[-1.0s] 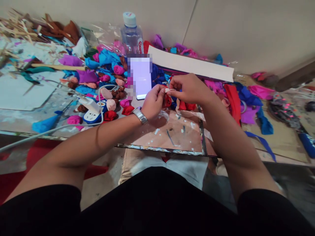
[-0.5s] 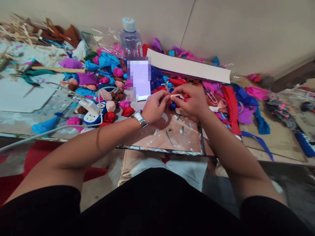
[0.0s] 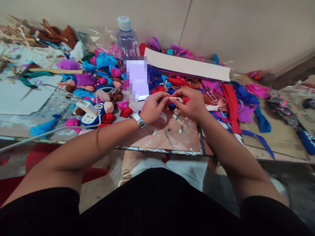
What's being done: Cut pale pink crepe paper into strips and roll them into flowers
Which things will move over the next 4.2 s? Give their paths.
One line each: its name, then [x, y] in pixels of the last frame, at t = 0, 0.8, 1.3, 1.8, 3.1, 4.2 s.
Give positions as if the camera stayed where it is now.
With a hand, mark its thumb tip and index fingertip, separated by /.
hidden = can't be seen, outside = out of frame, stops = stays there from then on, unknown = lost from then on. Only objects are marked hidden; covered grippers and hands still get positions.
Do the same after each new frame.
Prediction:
left hand: [170, 97]/[171, 99] [172, 95]/[172, 96] [174, 99]/[174, 97] [173, 98]/[176, 92] [173, 97]/[172, 98] [173, 96]/[172, 98]

